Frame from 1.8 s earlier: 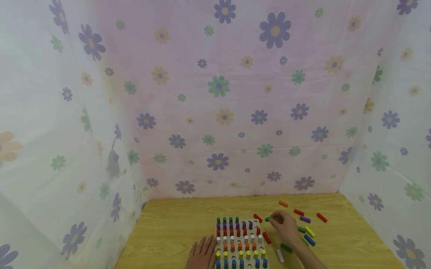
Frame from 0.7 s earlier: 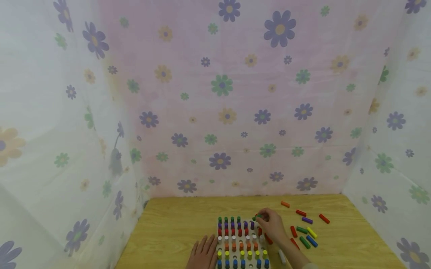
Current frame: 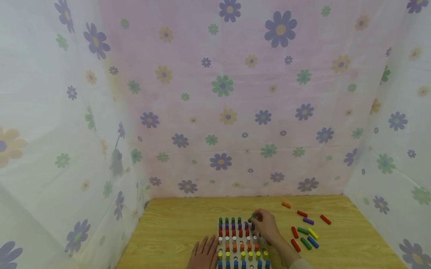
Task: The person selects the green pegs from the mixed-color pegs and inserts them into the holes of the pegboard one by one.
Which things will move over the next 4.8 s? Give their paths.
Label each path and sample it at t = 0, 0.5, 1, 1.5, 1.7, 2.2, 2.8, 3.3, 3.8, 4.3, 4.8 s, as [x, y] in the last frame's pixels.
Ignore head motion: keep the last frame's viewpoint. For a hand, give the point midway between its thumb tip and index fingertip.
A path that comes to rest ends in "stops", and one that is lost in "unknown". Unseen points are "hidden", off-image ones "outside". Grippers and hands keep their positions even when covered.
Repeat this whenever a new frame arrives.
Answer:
right hand: [247, 217] [244, 218] [243, 218] [242, 218] [242, 219] [242, 218] [240, 218] [240, 218] [244, 220] [258, 224] [275, 228]

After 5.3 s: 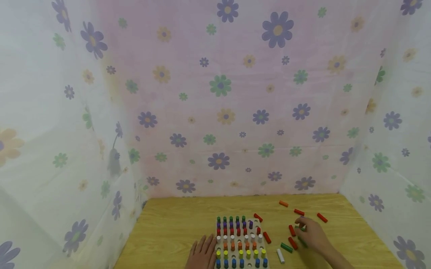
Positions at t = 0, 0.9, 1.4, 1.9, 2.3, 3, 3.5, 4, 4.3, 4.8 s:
green wooden peg: [300, 229] [300, 229] [300, 229] [299, 229] [299, 228] [299, 223] [295, 221] [284, 222] [279, 222] [269, 221]
right hand: [290, 227] [300, 232] [299, 234] [296, 234] [296, 235] [297, 228] [291, 225] [282, 224] [275, 224] [265, 222]

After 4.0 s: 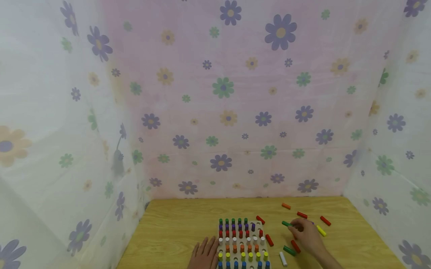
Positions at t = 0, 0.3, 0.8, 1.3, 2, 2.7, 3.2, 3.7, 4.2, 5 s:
green wooden peg: [287, 224] [281, 225] [271, 224] [265, 222] [257, 221] [255, 221] stops
right hand: [284, 226] [278, 226] [267, 224] [262, 222] [254, 218] [252, 219] [252, 220] [251, 220] stops

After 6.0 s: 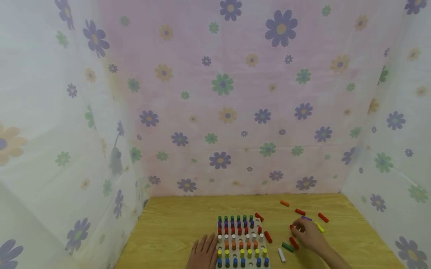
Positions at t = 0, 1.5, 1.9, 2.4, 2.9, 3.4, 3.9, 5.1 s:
green wooden peg: hidden [301, 242] [301, 240] [298, 232] [283, 226] [272, 223] [265, 221] [260, 217]
right hand: [286, 228] [297, 246] [296, 244] [292, 234] [278, 230] [267, 226] [260, 223] [255, 217]

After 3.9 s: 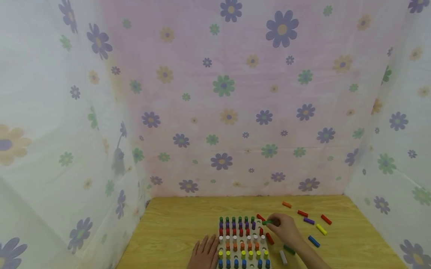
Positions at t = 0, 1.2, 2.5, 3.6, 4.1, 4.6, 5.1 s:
green wooden peg: [267, 222] [262, 219] stops
right hand: [261, 224] [256, 218] [253, 218] [253, 221] [263, 223] [279, 233] [283, 242]

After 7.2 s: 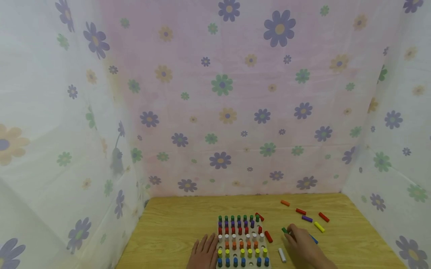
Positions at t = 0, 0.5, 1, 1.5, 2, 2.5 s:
green wooden peg: [286, 232] [276, 227] [270, 224] [263, 222] stops
right hand: [281, 235] [271, 229] [264, 224] [258, 221] stops

